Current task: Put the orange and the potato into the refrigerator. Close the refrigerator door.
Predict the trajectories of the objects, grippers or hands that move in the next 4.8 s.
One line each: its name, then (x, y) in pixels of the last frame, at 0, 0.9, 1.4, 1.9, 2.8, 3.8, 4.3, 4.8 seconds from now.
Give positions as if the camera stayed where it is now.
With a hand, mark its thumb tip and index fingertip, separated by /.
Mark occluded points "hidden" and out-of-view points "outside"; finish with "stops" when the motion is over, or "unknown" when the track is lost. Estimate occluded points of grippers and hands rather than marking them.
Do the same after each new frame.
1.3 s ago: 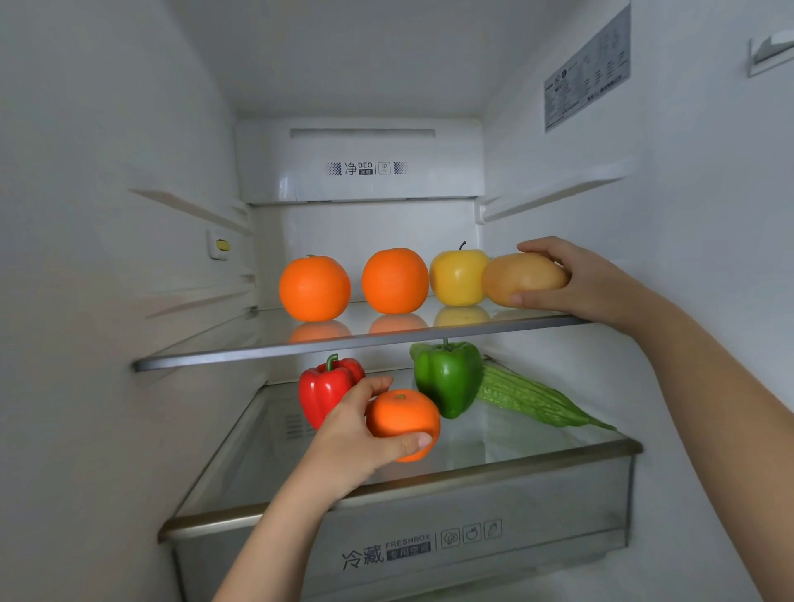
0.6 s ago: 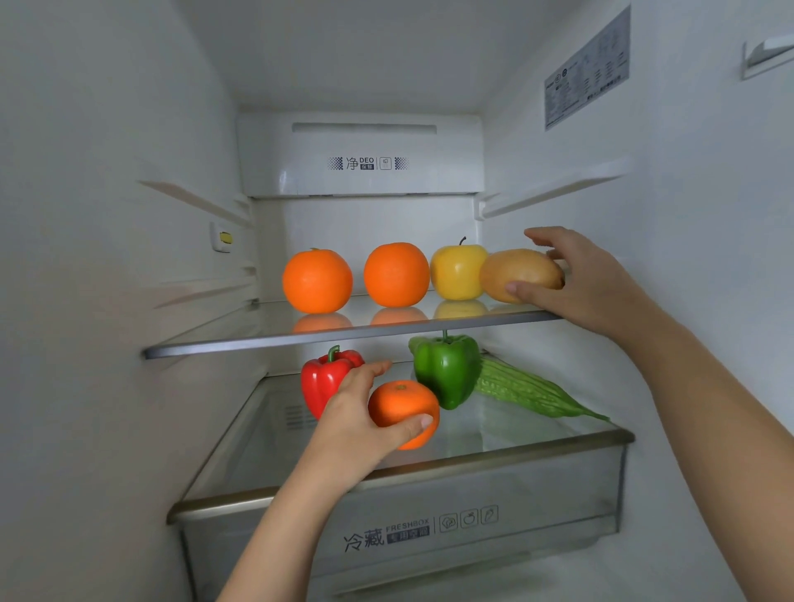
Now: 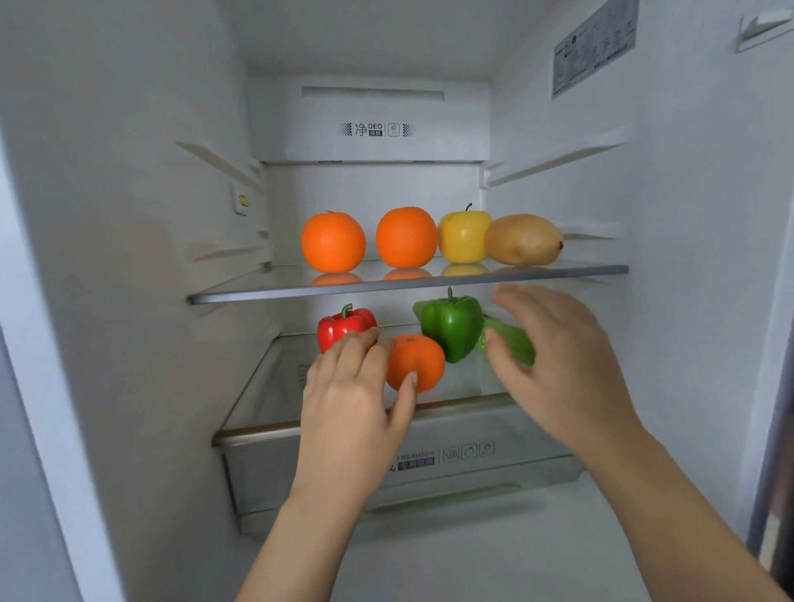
left hand: (408, 373)/(389, 348) outside unknown
right hand: (497, 326)/(495, 297) outside unknown

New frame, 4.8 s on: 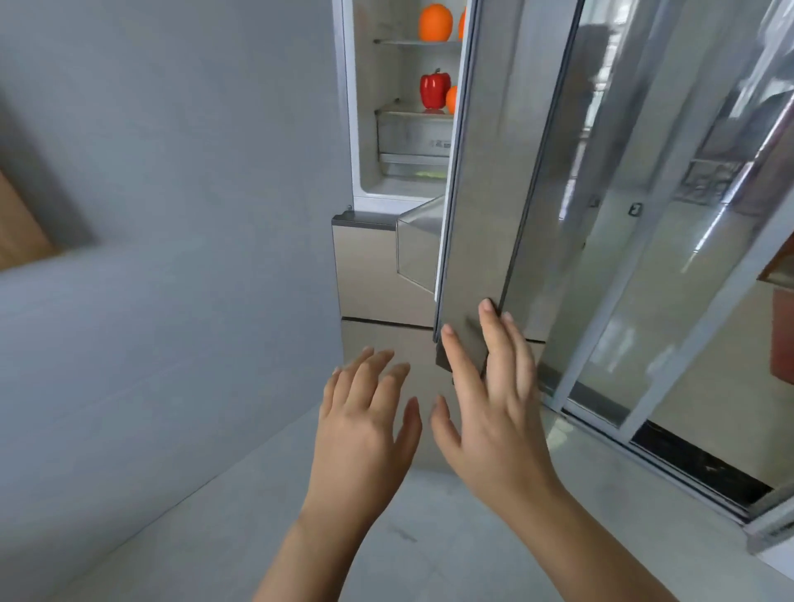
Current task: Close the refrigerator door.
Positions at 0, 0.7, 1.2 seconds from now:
refrigerator door: (502, 174) (427, 105) (417, 99)
left hand: (409, 395)/(402, 367) (328, 240)/(321, 224) (327, 210)/(322, 196)
right hand: (447, 389)/(454, 325) (370, 227)/(365, 192) (361, 216)/(366, 183)

